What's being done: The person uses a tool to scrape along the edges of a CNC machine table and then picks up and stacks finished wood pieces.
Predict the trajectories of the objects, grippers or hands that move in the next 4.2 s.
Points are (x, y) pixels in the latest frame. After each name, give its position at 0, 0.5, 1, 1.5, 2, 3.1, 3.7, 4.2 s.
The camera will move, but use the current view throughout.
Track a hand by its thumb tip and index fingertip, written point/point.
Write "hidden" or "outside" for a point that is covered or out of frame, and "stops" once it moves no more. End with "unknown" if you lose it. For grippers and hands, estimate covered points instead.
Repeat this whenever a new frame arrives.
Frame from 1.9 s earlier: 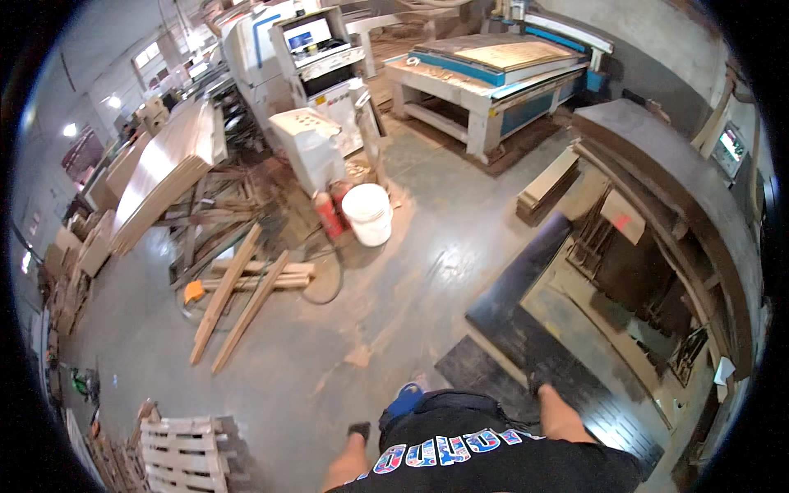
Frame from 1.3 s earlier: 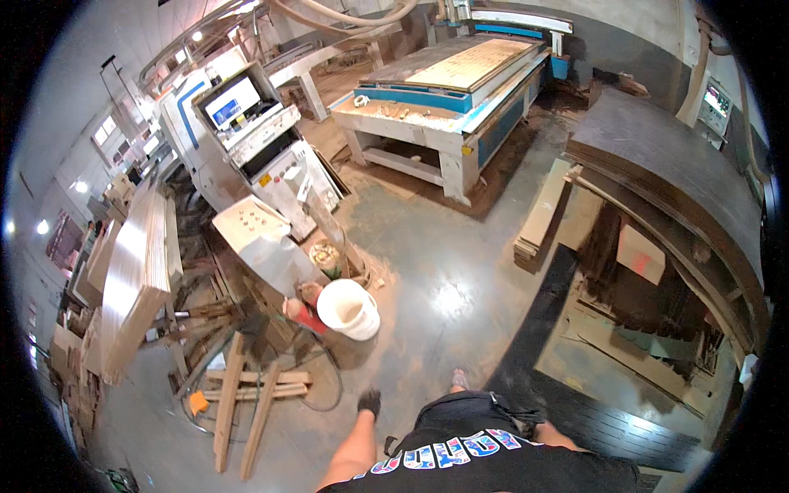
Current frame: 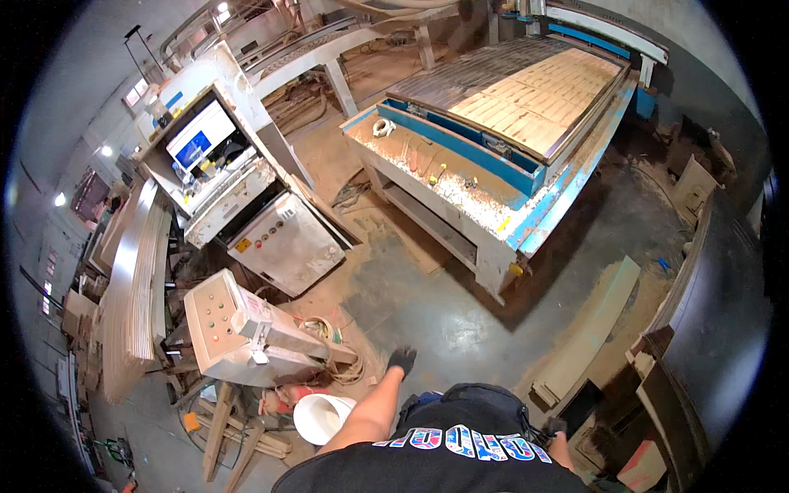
left hand: (423, 352)/(417, 347) (402, 376)/(401, 376) (529, 211)/(529, 209) (588, 197)/(589, 195) (624, 161)/(625, 163) (650, 179)/(648, 181) (700, 195)/(700, 197) (711, 221)/(710, 224)
right hand: (550, 425)/(554, 422) (597, 365)/(595, 369) (631, 335)/(627, 340) (722, 254)/(726, 254) (733, 295)/(733, 304) (742, 274)/(745, 281) (739, 283)/(742, 293) unknown

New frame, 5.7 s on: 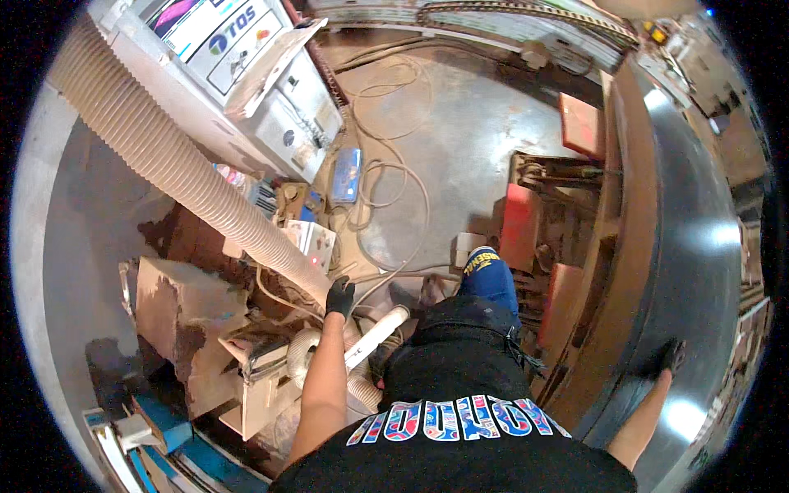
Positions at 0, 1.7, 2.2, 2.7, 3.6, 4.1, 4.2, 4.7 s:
left hand: (353, 286)/(348, 280) (387, 150)/(385, 154) (349, 172)/(345, 173) (344, 208)/(340, 210) (476, 235)/(479, 240) (386, 195)/(385, 202) (387, 187)/(386, 195) (388, 199)/(388, 202)
right hand: (678, 341)/(680, 338) (658, 186)/(662, 187) (539, 127)/(540, 122) (485, 159)/(480, 154) (373, 114)/(371, 113) (352, 166)/(336, 168) (350, 170)/(338, 169) (326, 168)/(320, 166)

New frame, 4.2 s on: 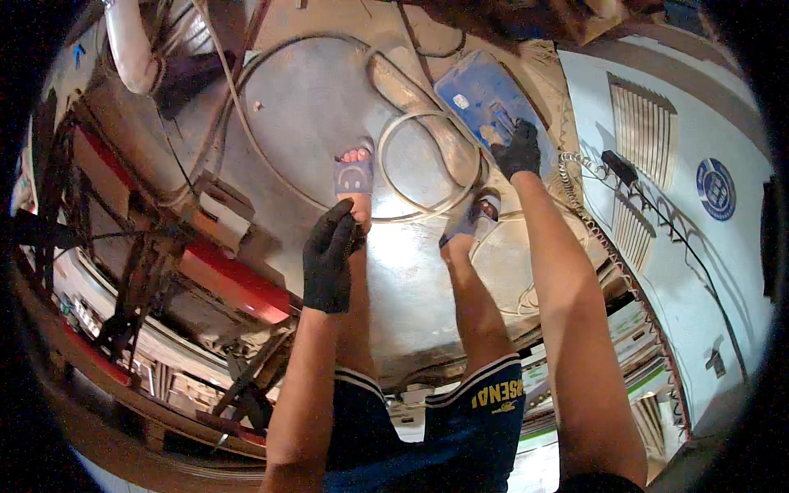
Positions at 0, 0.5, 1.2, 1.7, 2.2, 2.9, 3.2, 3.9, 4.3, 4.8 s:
blue plastic toolbox with hinged lid: (493, 111) (514, 118) (495, 112) (482, 115) (499, 112) (486, 115) (486, 115) (486, 115) (486, 115) hidden
green-handled pliers: hidden hidden hidden hidden hidden hidden (522, 117) (538, 188) (330, 309) (91, 381)
left hand: (359, 230)/(353, 205) (328, 212)/(331, 198) (318, 232)/(319, 221) (308, 242)/(309, 228) (304, 247)/(306, 236) (308, 262)/(309, 253) (301, 281)/(301, 273) (339, 301)/(340, 291) (291, 331)/(286, 316) (110, 379)/(87, 345)
right hand: (498, 139)/(522, 119) (544, 107)/(555, 100) (488, 156)/(477, 138) (539, 156)/(534, 147) (541, 114)/(536, 96) (514, 140)/(526, 114) (511, 131)/(525, 114) (522, 191)/(547, 187) (326, 342)/(377, 290) (86, 422)/(70, 383)

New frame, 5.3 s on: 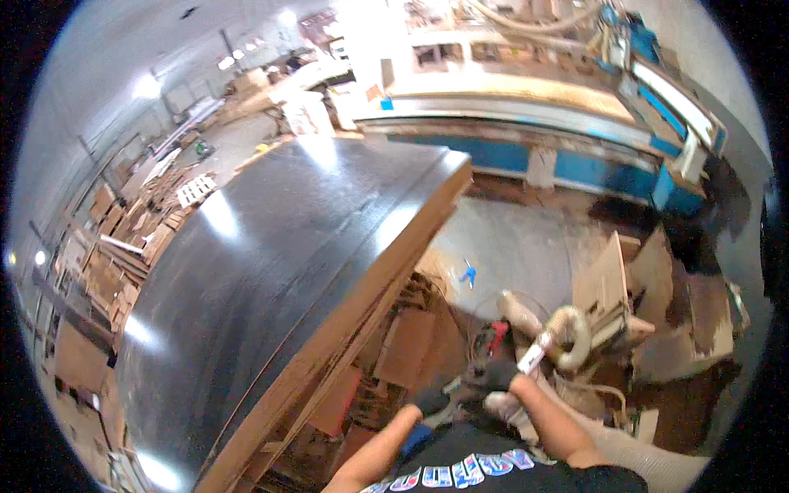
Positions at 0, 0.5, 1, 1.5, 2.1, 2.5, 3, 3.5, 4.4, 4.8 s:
green-handled pliers: (459, 386) (489, 288) (540, 210) (553, 179) (583, 149) (626, 154) (644, 141) (656, 141) stops
left hand: (449, 395)/(453, 380) (485, 304)/(480, 299) (532, 224)/(533, 211) (546, 179)/(545, 179) (585, 148)/(586, 151) (608, 131)/(610, 132) (610, 127)/(612, 122) stops
right hand: (468, 384)/(475, 376) (493, 301)/(494, 296) (534, 212)/(538, 213) (555, 188)/(556, 188) (587, 145)/(583, 149) (627, 151)/(625, 153) (642, 139)/(640, 147) (654, 141)/(659, 144) (657, 147)/(660, 143) (657, 147)/(660, 146)

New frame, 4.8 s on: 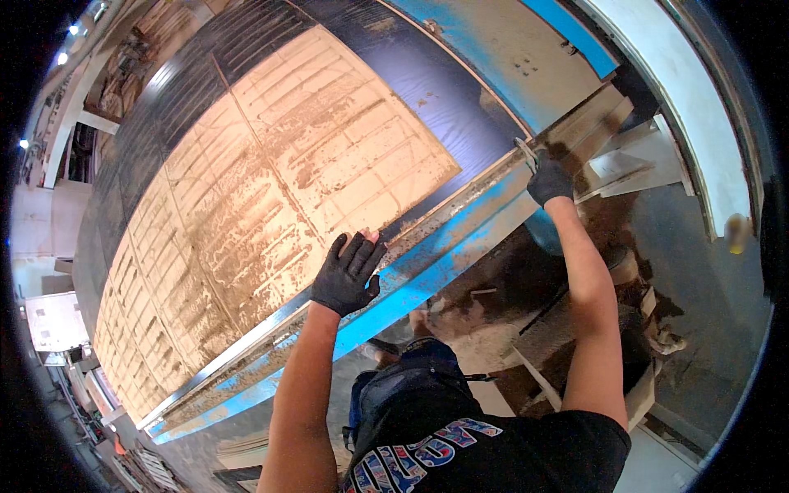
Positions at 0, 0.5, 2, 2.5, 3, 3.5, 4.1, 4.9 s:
green-handled pliers: (529, 158) (533, 164) (492, 214) (448, 235) (436, 232) (438, 233) stops
right hand: (539, 179)/(543, 153) (537, 177)/(537, 158) (501, 238)/(493, 218) (449, 246)/(458, 238) (442, 243)/(453, 236) (451, 246)/(455, 223) (459, 250)/(454, 220) (449, 260)/(442, 238)

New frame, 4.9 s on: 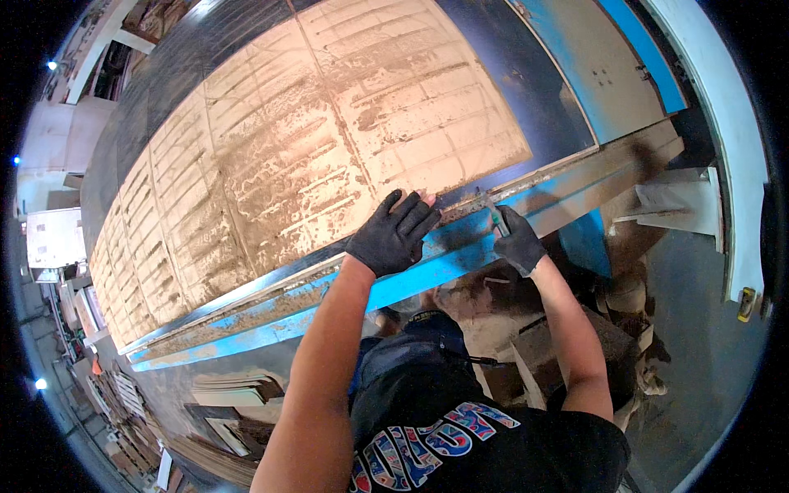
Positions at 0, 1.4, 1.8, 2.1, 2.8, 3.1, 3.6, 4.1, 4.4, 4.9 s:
green-handled pliers: (493, 214) (489, 204) (487, 202) (480, 203) (500, 240) (484, 258) (540, 278) (515, 282) (431, 299) (375, 297)
right hand: (493, 243)/(490, 219) (506, 222)/(517, 186) (506, 221)/(513, 187) (498, 232)/(499, 203) (506, 238)/(491, 217) (483, 273)/(479, 245) (532, 287)/(536, 268) (525, 288)/(523, 262) (448, 297)/(438, 270) (366, 308)/(374, 297)

